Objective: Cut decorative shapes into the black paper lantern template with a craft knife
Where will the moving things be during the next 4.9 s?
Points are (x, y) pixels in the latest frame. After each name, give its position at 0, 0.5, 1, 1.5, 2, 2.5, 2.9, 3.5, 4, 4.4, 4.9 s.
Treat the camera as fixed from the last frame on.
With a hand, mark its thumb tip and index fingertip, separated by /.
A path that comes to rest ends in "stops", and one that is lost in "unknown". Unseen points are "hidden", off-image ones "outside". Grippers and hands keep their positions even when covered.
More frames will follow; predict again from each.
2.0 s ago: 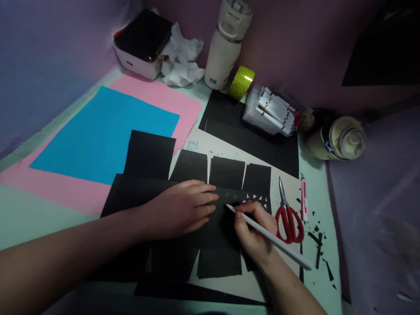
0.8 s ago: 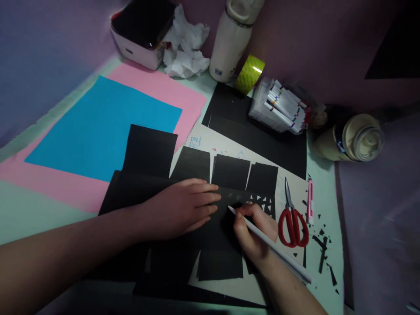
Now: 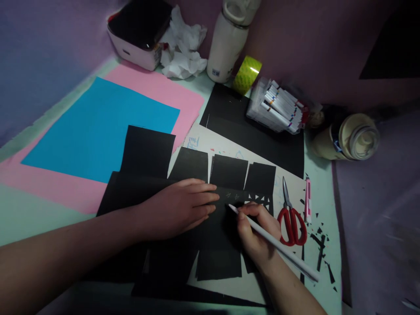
white pen: (273, 242) (266, 236) (265, 236) (266, 236) (270, 240) (272, 242) (272, 242) (268, 244) (266, 244) (306, 262) (316, 248)
right hand: (243, 213)/(240, 217) (236, 213)/(234, 213) (235, 212)/(233, 213) (237, 212)/(236, 213) (238, 212)/(238, 217) (239, 215)/(240, 223) (238, 217)/(239, 223) (235, 218)/(235, 225) (234, 218)/(233, 224) (263, 222)/(262, 223) (285, 210)/(288, 209)

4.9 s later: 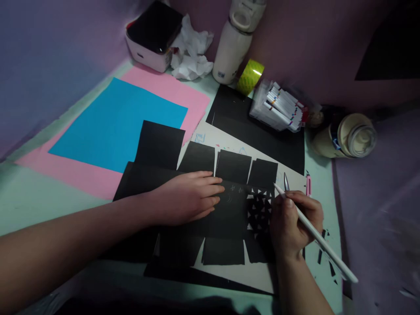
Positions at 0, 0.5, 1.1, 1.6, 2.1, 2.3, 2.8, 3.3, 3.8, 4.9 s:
white pen: (315, 233) (339, 244) (337, 244) (289, 203) (265, 197) stops
right hand: (285, 200)/(289, 199) (312, 205)/(319, 201) (280, 203)/(282, 200) (249, 189)/(247, 190) (238, 187)/(236, 187) (237, 186)/(235, 187) (237, 186)/(235, 190) (237, 186)/(234, 187) (236, 185)/(234, 186) (235, 187)/(235, 190)

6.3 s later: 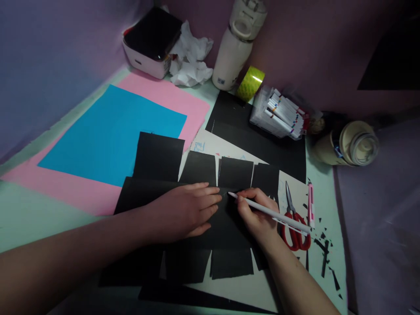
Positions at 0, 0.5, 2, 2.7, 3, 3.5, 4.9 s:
white pen: (269, 212) (268, 212) (268, 215) (273, 216) (304, 240) (286, 247) (264, 221)
left hand: (211, 227)/(217, 212) (211, 227)/(217, 211) (211, 227)/(216, 212) (211, 226)/(216, 211) (211, 225)/(216, 211) (211, 221)/(217, 205) (209, 220)/(215, 203)
right hand: (240, 197)/(238, 200) (240, 198)/(238, 201) (238, 200)/(237, 205) (243, 201)/(243, 206) (266, 208)/(265, 208) (247, 220)/(245, 214) (236, 206)/(232, 210)

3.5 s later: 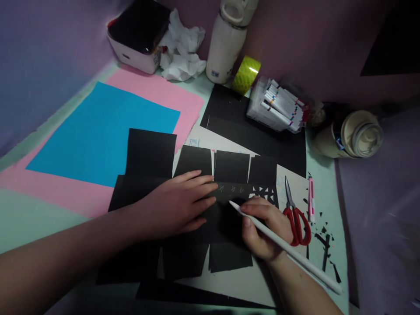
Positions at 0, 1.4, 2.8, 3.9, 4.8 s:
white pen: (283, 245) (261, 218) (265, 220) (262, 222) (264, 219)
right hand: (244, 217)/(241, 212) (232, 204)/(229, 208) (233, 206)/(233, 212) (231, 206)/(231, 210) (234, 203)/(232, 207)

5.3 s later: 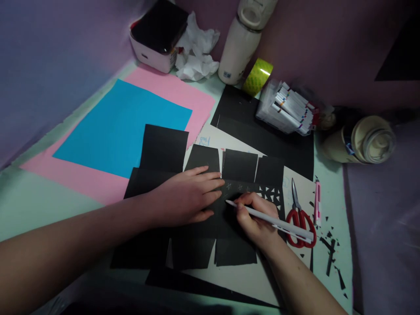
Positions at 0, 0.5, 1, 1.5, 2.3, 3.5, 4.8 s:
white pen: (270, 219) (269, 219) (266, 220) (271, 221) (321, 233) (318, 218) (296, 204)
black paper lantern template: (199, 205) (199, 205) (199, 205) (199, 205) (197, 202) (197, 195) (196, 198)
left hand: (212, 213)/(218, 197) (212, 213)/(218, 197) (213, 213)/(218, 197) (213, 213)/(218, 197) (211, 208)/(219, 192) (210, 206)/(221, 190) (210, 203)/(221, 189)
right hand: (239, 203)/(237, 209) (238, 204)/(236, 208) (236, 205)/(233, 208) (239, 204)/(240, 210) (285, 201)/(286, 198) (279, 191)/(278, 191) (264, 191)/(262, 194)

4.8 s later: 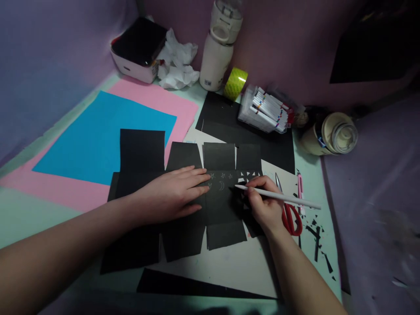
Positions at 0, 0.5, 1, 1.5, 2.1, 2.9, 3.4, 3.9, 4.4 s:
white pen: (278, 196) (271, 199) (271, 198) (268, 197) (271, 200) (268, 199) (268, 201) (271, 202) (288, 213)
right hand: (249, 187)/(248, 190) (244, 189)/(244, 193) (243, 188)/(243, 192) (241, 188)/(241, 191) (243, 192)/(244, 196) (242, 190)/(241, 193) (243, 188)/(243, 193) (243, 192)/(244, 196) (256, 193)/(256, 195)

